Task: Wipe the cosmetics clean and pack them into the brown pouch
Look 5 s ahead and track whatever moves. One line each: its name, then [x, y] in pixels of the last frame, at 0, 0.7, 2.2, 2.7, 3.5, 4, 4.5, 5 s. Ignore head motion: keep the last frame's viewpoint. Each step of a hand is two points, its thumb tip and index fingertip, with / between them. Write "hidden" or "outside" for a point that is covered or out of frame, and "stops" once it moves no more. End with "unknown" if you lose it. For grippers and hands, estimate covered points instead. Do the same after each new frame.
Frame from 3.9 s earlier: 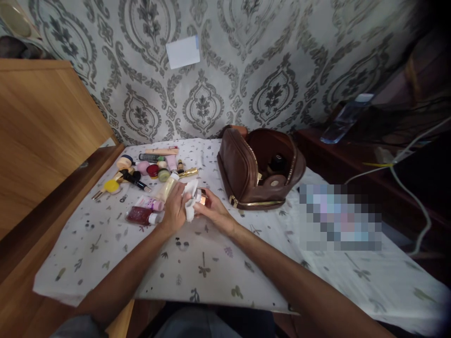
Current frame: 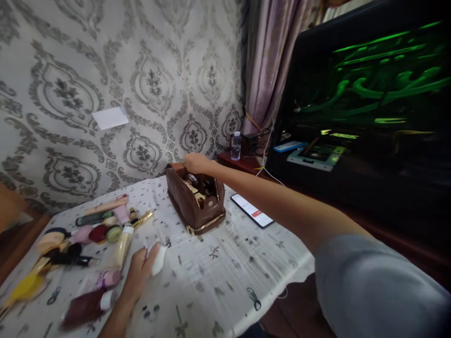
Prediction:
white wipe: [159, 258] [146, 245] [51, 238] [84, 241] [143, 245] [149, 247] [155, 248] [155, 248]
square gold compact with black center: [58, 256] [58, 256] [59, 254] [92, 252] [152, 249] [155, 249] [159, 251] [156, 247]
left hand: [161, 242]/[149, 260] [150, 245]/[151, 254] [74, 248]/[57, 253] unknown
right hand: [188, 165]/[188, 166] [149, 240]/[152, 248] [150, 254]/[152, 262] [146, 253]/[147, 257] [153, 258]/[155, 244] [154, 262]/[153, 244] [161, 257]/[156, 248] [153, 248]/[149, 243]

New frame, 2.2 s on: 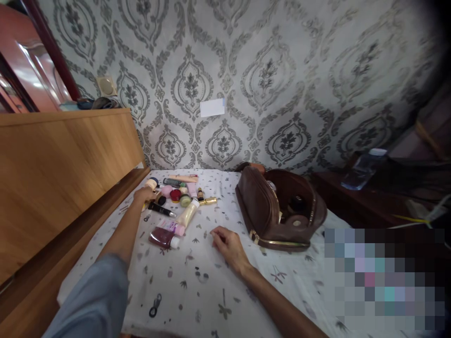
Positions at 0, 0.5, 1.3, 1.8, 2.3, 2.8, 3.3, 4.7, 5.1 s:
white wipe: [151, 184] [168, 195] [206, 222] [212, 227] [217, 232] [218, 231] [211, 225] [212, 237] [225, 236]
square gold compact with black center: [153, 196] [171, 206] [216, 230] [220, 232] [226, 236] [225, 231] [218, 232] [216, 227] [217, 225]
right hand: [212, 233]/[211, 240] [212, 231]/[209, 234] [213, 238]/[215, 228] [215, 241]/[216, 227] [223, 241]/[220, 232] [221, 231]/[215, 224] [222, 228]/[216, 224] [225, 223]/[221, 227] [224, 223]/[220, 227]

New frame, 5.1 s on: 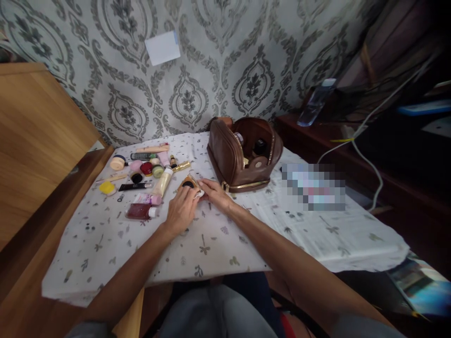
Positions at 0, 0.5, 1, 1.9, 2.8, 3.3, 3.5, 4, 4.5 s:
white wipe: [199, 193] [180, 189] [193, 196] [189, 191] [177, 187] [176, 179] [191, 181] [183, 193] [184, 187]
square gold compact with black center: [189, 185] [188, 189] [189, 187] [192, 177] [187, 186] [187, 187] [198, 189] [196, 192] [199, 190]
left hand: [198, 196]/[200, 191] [180, 184]/[183, 183] [187, 199]/[193, 189] [187, 191]/[191, 189] [175, 174]/[177, 180] [179, 175]/[180, 179] [190, 179]/[190, 183] [186, 183]/[185, 190] [185, 182]/[187, 183]
right hand: [196, 182]/[194, 186] [195, 184]/[194, 186] [193, 186]/[194, 182] [196, 183]/[196, 174] [193, 188]/[191, 183] [190, 192]/[192, 187] [192, 190]/[192, 185] [194, 188]/[193, 184] [199, 178]/[198, 183]

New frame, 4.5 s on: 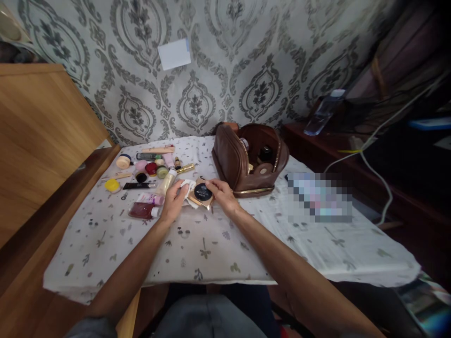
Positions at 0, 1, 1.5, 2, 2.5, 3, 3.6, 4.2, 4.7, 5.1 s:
white wipe: [187, 189] [190, 185] [184, 183] [189, 183] [200, 196] [200, 186] [207, 191] [207, 190] [191, 182] [210, 196]
square gold compact with black center: [202, 192] [203, 187] [198, 187] [198, 186] [201, 180] [203, 188] [209, 181] [212, 182] [201, 189] [202, 184]
left hand: [189, 184]/[191, 185] [201, 193]/[195, 176] [189, 184]/[189, 180] [200, 195]/[193, 173] [198, 197]/[206, 190] [197, 195]/[203, 178] [202, 200]/[212, 186] [198, 200]/[211, 187] [188, 192]/[196, 175] [203, 204]/[217, 196]
right hand: [204, 181]/[202, 186] [203, 180]/[205, 182] [201, 184]/[204, 187] [199, 184]/[201, 179] [201, 178]/[197, 185] [204, 179]/[195, 187] [218, 174]/[205, 176] [217, 174]/[206, 174] [205, 177]/[198, 181] [208, 177]/[201, 180]

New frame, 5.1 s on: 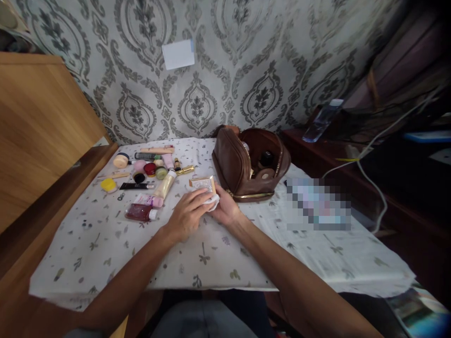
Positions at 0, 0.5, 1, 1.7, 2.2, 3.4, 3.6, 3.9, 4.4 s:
white wipe: [211, 200] [195, 184] [190, 181] [199, 186] [188, 183] [214, 193] [219, 201] [200, 190] [184, 191]
square gold compact with black center: [203, 187] [207, 192] [205, 190] [207, 192] [205, 183] [204, 181] [211, 181] [210, 185] [199, 196]
left hand: [204, 208]/[219, 200] [192, 196]/[199, 180] [188, 193]/[196, 183] [189, 197]/[203, 181] [189, 192]/[192, 181] [203, 206]/[217, 195] [207, 211]/[219, 207] [189, 198]/[200, 192] [189, 187]/[183, 180]
right hand: [208, 180]/[202, 183] [210, 181]/[203, 184] [204, 185]/[200, 184] [195, 196]/[203, 197] [207, 181]/[208, 181] [215, 177]/[201, 188] [230, 172]/[198, 187] [230, 172]/[201, 180] [211, 177]/[203, 194]

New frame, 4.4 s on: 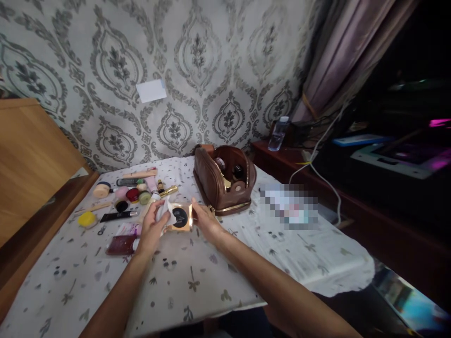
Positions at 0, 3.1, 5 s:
white wipe: [166, 214] hidden [187, 226]

